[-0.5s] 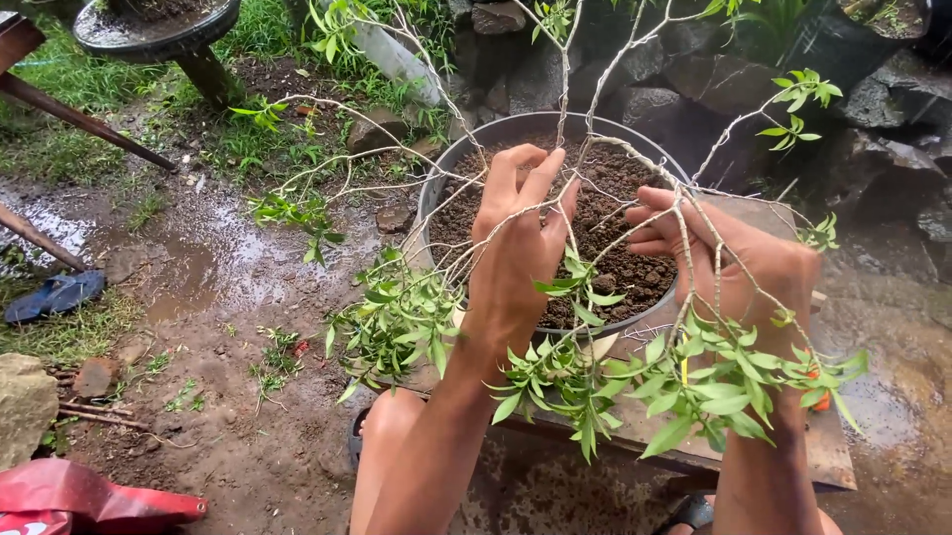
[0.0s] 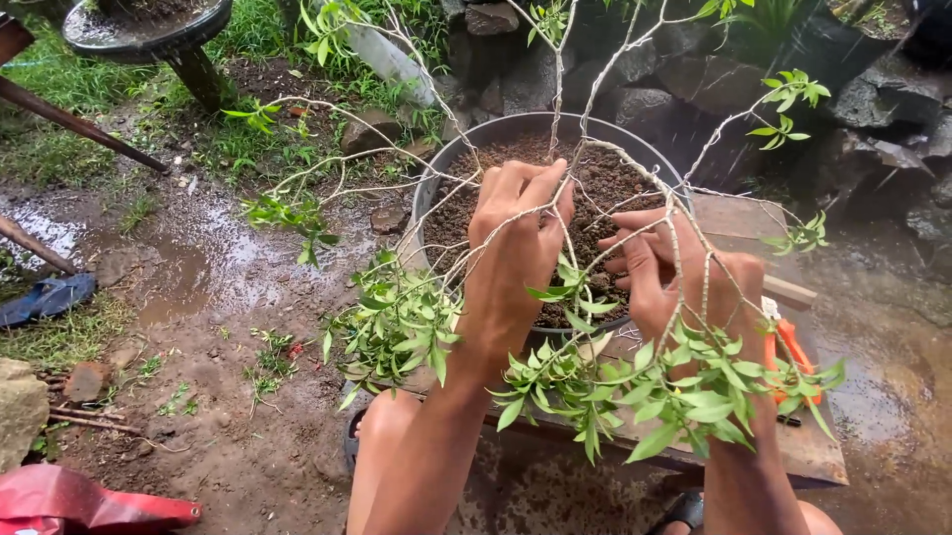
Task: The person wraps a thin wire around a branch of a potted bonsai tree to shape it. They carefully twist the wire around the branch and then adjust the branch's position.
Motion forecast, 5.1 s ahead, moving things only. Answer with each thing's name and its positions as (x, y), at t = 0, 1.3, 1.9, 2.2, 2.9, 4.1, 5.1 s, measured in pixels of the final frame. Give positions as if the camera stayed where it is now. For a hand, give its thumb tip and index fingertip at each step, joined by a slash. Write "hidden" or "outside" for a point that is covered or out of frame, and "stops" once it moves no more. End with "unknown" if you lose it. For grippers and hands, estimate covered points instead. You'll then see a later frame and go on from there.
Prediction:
left hand: (570, 193)/(561, 156) (571, 191)/(577, 159) (577, 188)/(573, 173) (576, 186)/(571, 178) (575, 197)/(562, 174) (571, 185)/(573, 156) (574, 185)/(575, 176)
right hand: (628, 230)/(615, 223) (629, 223)/(611, 208) (614, 232)/(597, 215) (597, 237)/(588, 228) (604, 239)/(594, 220) (603, 238)/(597, 214) (584, 188)/(582, 176)

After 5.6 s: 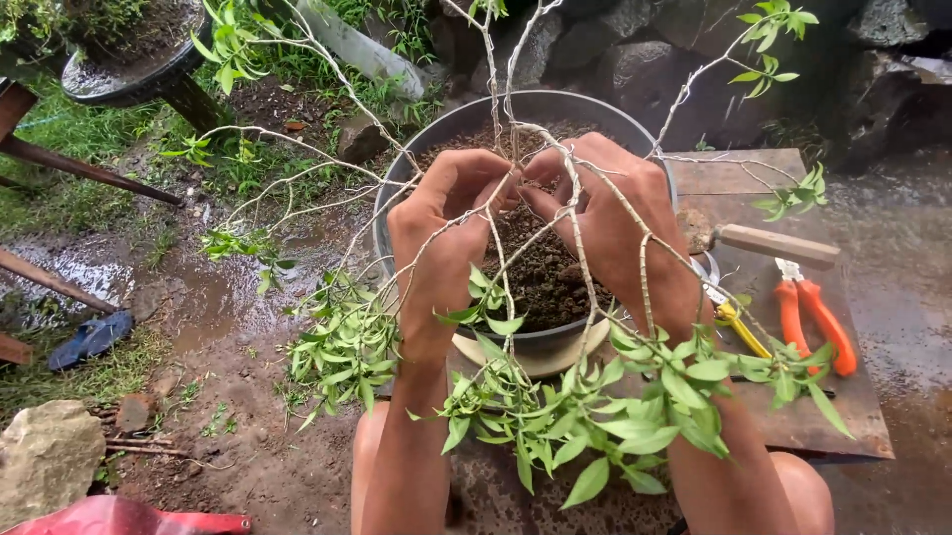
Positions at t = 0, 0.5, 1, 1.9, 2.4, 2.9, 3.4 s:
thin bonsai wire: (518, 172) (517, 171) (517, 171) (524, 175) (541, 177) (528, 186) (519, 188)
right hand: (523, 190)/(530, 177) (523, 192)/(523, 181) (536, 184)/(527, 185) (544, 159)/(540, 170) (610, 194)/(585, 165) (572, 210)/(566, 216) (564, 221)/(544, 211)

